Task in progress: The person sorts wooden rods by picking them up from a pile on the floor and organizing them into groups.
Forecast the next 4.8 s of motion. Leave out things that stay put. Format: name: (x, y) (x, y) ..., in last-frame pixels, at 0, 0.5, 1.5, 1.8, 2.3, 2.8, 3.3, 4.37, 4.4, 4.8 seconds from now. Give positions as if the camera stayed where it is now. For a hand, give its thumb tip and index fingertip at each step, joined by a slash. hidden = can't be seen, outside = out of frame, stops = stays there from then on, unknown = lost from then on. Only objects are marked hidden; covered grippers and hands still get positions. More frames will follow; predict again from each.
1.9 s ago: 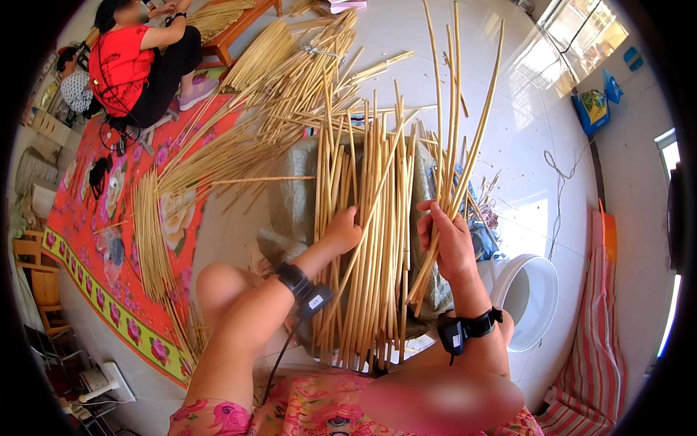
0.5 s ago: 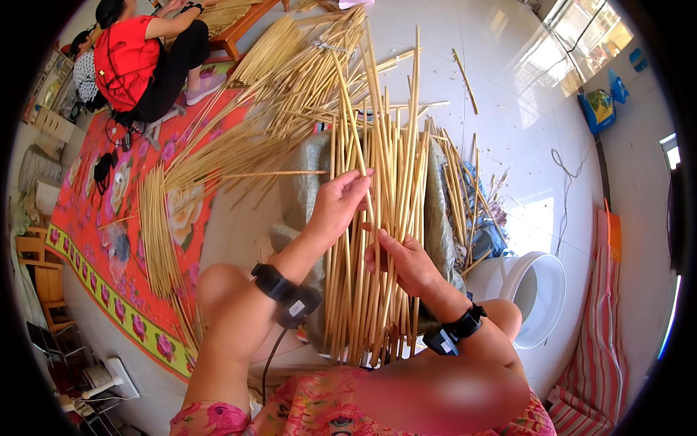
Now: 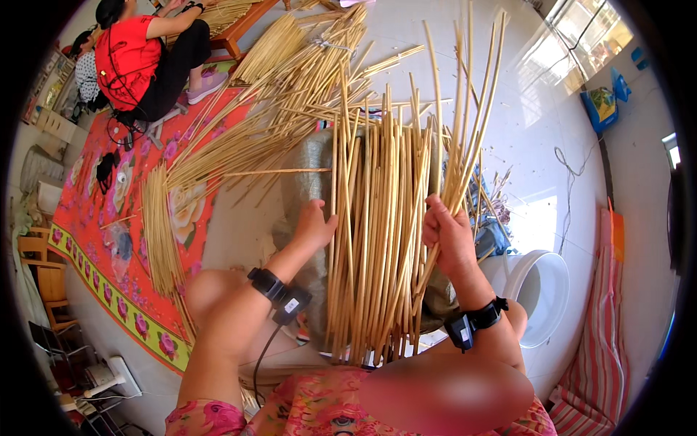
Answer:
bundle of wooden rods: (454, 185) (452, 176) (455, 175) (448, 182) (411, 197) (443, 184) (446, 187) (426, 192) (421, 195) (370, 188)
single wooden rod: hidden hidden hidden hidden hidden hidden (337, 193) (363, 179) (362, 176) (333, 173)
left hand: (336, 213)/(322, 200) (343, 224)/(330, 213) (336, 227)/(329, 217) (361, 224)/(360, 223) (386, 241)/(391, 226) (357, 211)/(361, 200) (344, 210)/(341, 202) (372, 212)/(384, 209) (372, 210)/(383, 207) (375, 202)/(377, 189)
right hand: (436, 196)/(432, 204) (434, 193)/(433, 202) (440, 193)/(431, 202) (433, 197)/(426, 204) (400, 215)/(397, 219) (430, 193)/(417, 194) (436, 189)/(423, 189) (408, 207)/(396, 206) (404, 210)/(392, 210) (360, 250)/(357, 266)

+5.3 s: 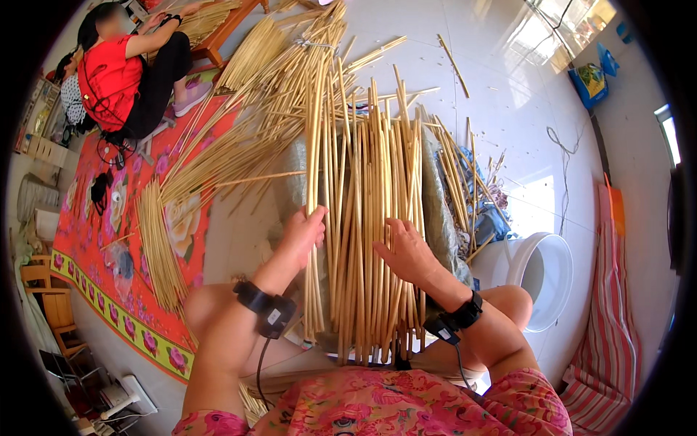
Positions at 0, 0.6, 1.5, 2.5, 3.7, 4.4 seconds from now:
bundle of wooden rods: (314, 191) (331, 195) (326, 192) (329, 190) (367, 184) (333, 171)
left hand: (324, 206)/(327, 212) (337, 216)/(336, 213) (334, 215)/(334, 210) (334, 215)/(339, 213) (373, 214)/(385, 219) (342, 197)/(351, 194)
right hand: (377, 245)/(391, 222) (357, 270)/(350, 241) (369, 244)/(374, 229) (371, 231)/(376, 215) (417, 181)/(417, 162) (386, 221)/(387, 207)

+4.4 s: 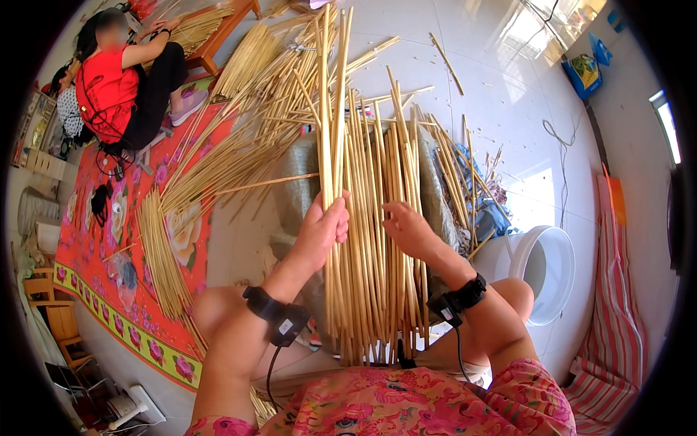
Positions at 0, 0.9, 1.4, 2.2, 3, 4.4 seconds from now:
bundle of wooden rods: (331, 174) (325, 183) (374, 194) (313, 178) (320, 178) (324, 176)
left hand: (341, 200)/(350, 197) (336, 200)/(339, 204) (375, 227)/(384, 221) (329, 197)/(332, 192) (335, 198)/(337, 195) (338, 197)/(341, 197)
right hand: (386, 222)/(386, 207) (380, 221)/(380, 219) (401, 189)/(399, 176) (397, 249)/(405, 227) (404, 235)/(423, 220) (399, 234)/(415, 226)

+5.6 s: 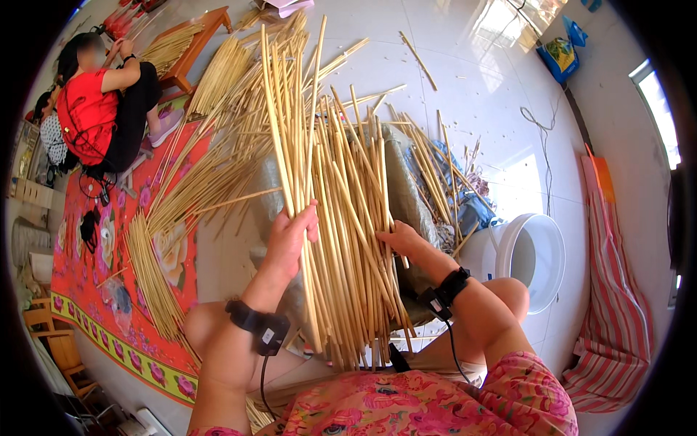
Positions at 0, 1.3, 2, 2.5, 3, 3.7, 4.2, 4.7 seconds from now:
bundle of wooden rods: (296, 185) (298, 186) (298, 186) (297, 188) (296, 188) (345, 180) (269, 194) (277, 194)
single wooden rod: hidden hidden hidden hidden (388, 178) (378, 165) hidden hidden
left hand: (312, 207)/(315, 206) (314, 207)/(316, 206) (313, 208)/(317, 207) (312, 208)/(312, 214) (312, 207)/(314, 210) (352, 222)/(365, 219) (286, 195)/(290, 195) (293, 201)/(295, 201)
right hand: (378, 233)/(385, 234) (381, 230)/(388, 207) (383, 233)/(383, 219) (385, 225)/(385, 218) (393, 207)/(392, 204) (369, 200)/(375, 184) (352, 245)/(346, 230) (357, 226)/(357, 219)

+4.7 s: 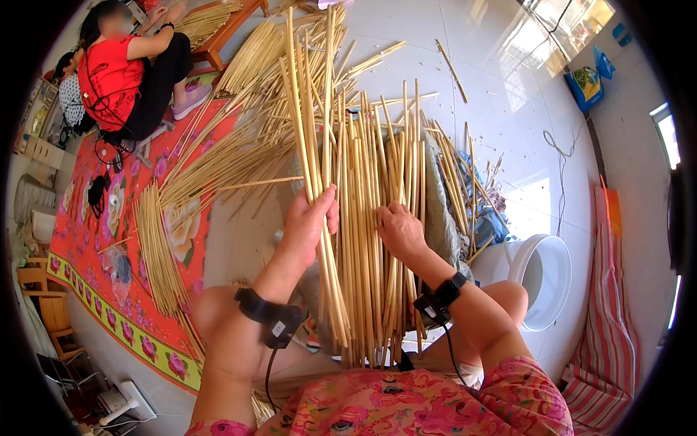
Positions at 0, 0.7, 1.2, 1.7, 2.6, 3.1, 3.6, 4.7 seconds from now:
bundle of wooden rods: (317, 180) (317, 181) (319, 181) (319, 182) (334, 183) (372, 186) (408, 202) (482, 174)
pair of wooden rods: hidden hidden hidden hidden (391, 178) (404, 183) hidden hidden
left hand: (334, 190)/(334, 190) (334, 194)/(336, 193) (335, 192)/(335, 196) (336, 196)/(337, 195) (345, 201)/(349, 204) (377, 214)/(385, 200) (389, 241)/(398, 243) (347, 197)/(370, 204)
right hand: (384, 224)/(385, 217) (370, 232)/(381, 236) (375, 229)/(385, 235) (372, 234)/(379, 239) (388, 213)/(395, 217) (396, 196)/(392, 198) (409, 183)/(387, 184) (486, 157)/(477, 161)

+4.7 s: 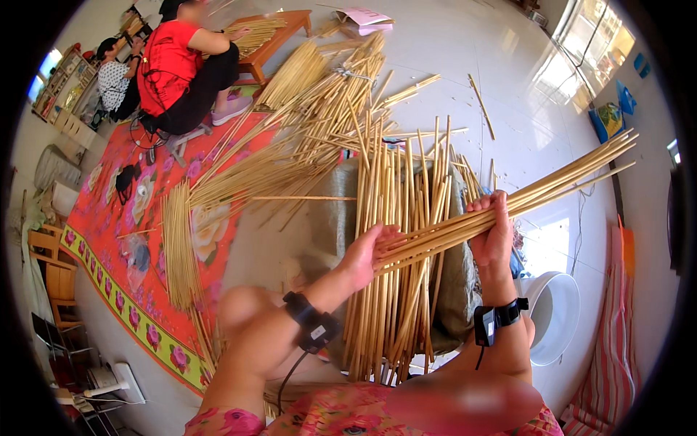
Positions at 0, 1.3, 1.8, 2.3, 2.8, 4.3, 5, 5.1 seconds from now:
bundle of wooden rods: (501, 209) (470, 198) (334, 166) (332, 169) (346, 172) (402, 186) (424, 196) (423, 198)
left hand: (377, 221)/(397, 229) (424, 287)/(428, 286) (356, 210)/(355, 217) (358, 217)/(354, 221) (366, 222)/(365, 224) (393, 253)/(403, 253) (400, 267)/(408, 264) (399, 270)/(408, 268)
right hand: (506, 194)/(497, 198) (433, 228)/(427, 227) (400, 266)/(403, 250) (405, 268)/(406, 255) (394, 268)/(401, 255) (459, 207)/(454, 190) (434, 221)/(434, 202) (433, 222)/(434, 200)

